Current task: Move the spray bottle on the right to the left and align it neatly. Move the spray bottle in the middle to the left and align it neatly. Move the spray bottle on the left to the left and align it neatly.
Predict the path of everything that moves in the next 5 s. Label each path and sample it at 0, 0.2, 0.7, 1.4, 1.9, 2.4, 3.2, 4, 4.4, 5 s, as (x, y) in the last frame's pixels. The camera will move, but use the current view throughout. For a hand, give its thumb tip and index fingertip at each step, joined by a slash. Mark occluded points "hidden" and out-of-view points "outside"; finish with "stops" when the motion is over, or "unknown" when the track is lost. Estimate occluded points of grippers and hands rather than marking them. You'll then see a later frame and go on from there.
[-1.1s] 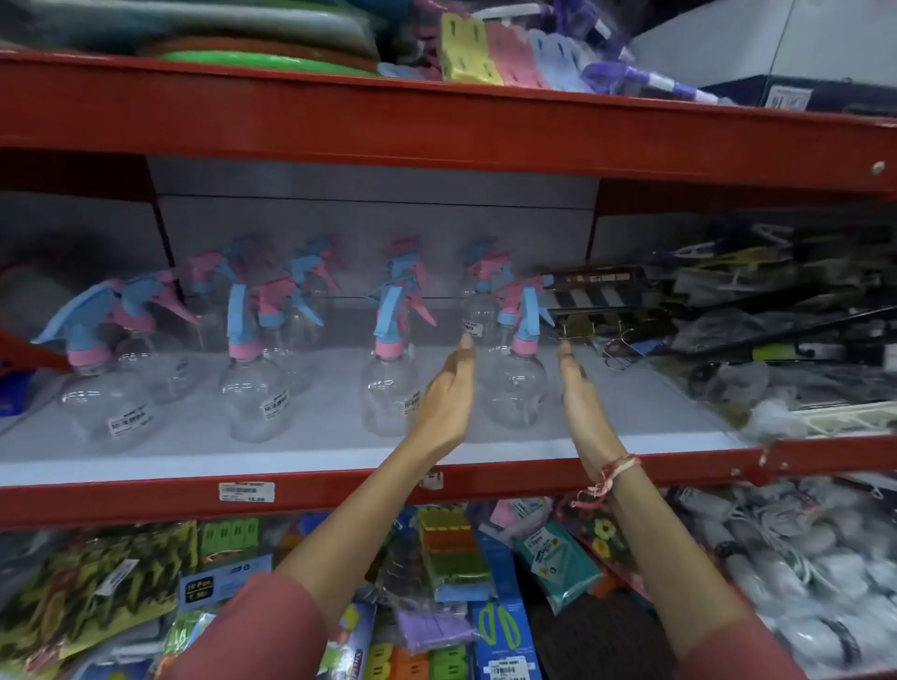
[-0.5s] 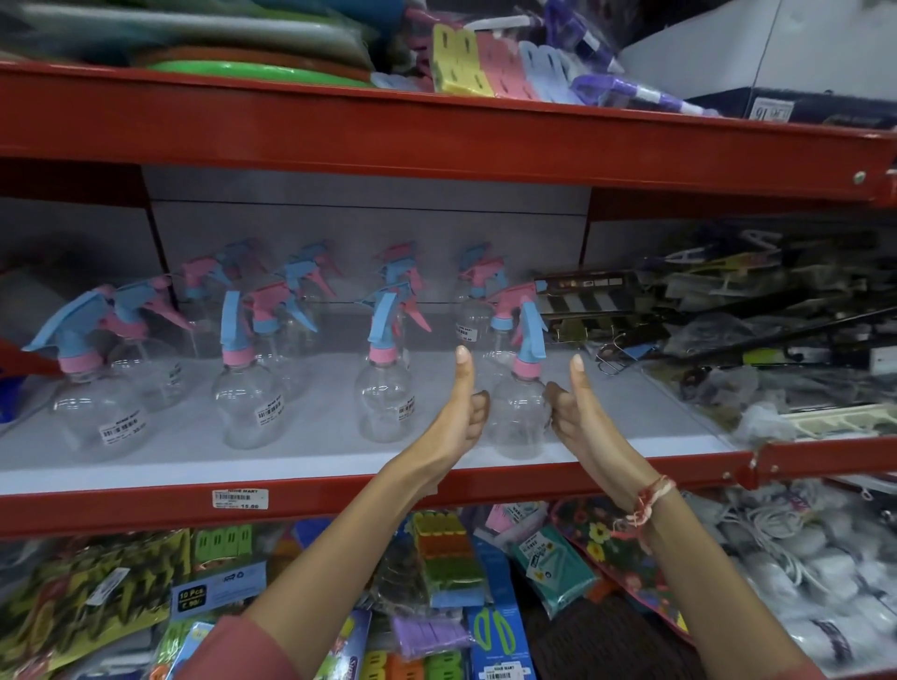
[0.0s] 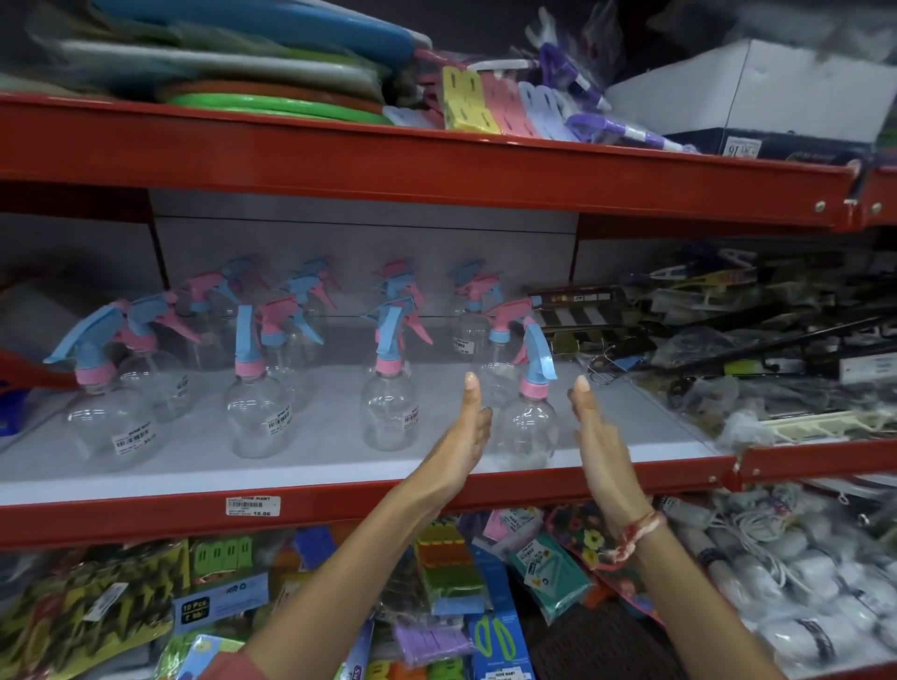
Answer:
clear spray bottle with blue and pink trigger: (390, 386) (390, 386) (388, 385) (391, 411) stops
clear spray bottle with blue and pink trigger: (255, 390) (255, 390) (255, 390) (255, 390) (255, 390) (240, 392) (213, 410) stops
clear spray bottle with blue and pink trigger: (106, 394) (106, 394) (106, 394) (106, 394) (106, 394) (106, 394) (106, 394) (81, 419) (73, 421) (56, 427)
left hand: (476, 380)/(497, 409) (421, 383)/(453, 396) (333, 364)/(365, 386) (319, 390)/(361, 417) (179, 383)/(235, 386) (126, 370)/(212, 391) outside/(77, 411) outside/(39, 415) outside/(26, 438) outside
right hand: (584, 382)/(558, 386) (558, 386)/(531, 388) (419, 368)/(405, 384) (431, 391)/(424, 404) (296, 390)/(295, 375) (244, 376)/(260, 381) (118, 405)/(119, 391) (57, 403)/(112, 407) (56, 385)/(99, 388) (53, 411)/(107, 409)

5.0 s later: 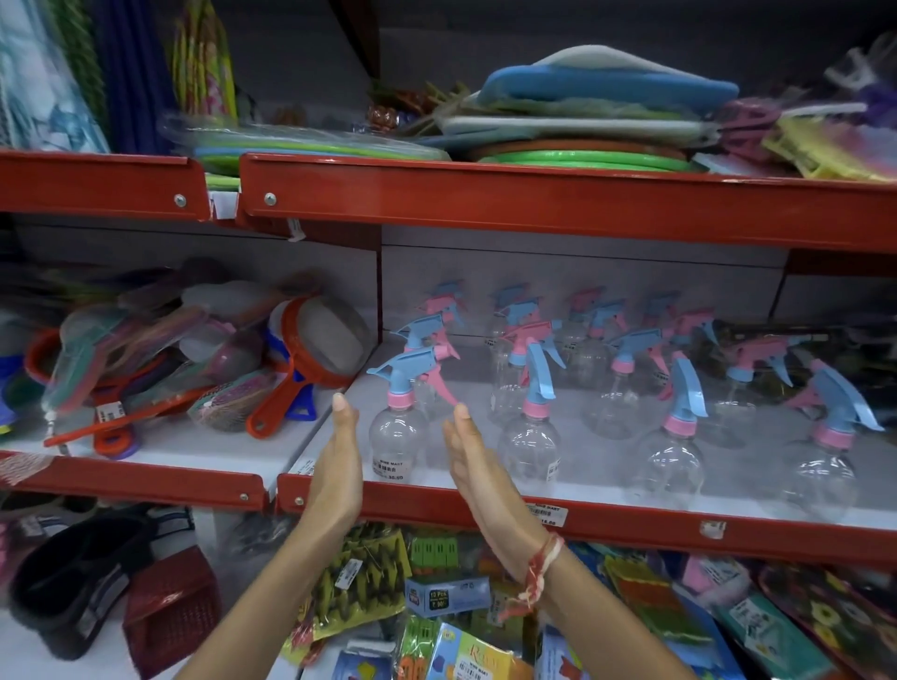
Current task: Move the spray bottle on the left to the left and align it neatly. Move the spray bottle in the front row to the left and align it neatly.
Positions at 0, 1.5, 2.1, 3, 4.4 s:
left hand: (340, 395)/(356, 401) (489, 409)/(498, 413) (664, 437)/(647, 464) (650, 421)/(673, 423) (851, 417)/(788, 440)
right hand: (455, 411)/(441, 411) (627, 428)/(574, 432) (738, 416)/(683, 424) (871, 455)/(785, 461) outside/(867, 479)

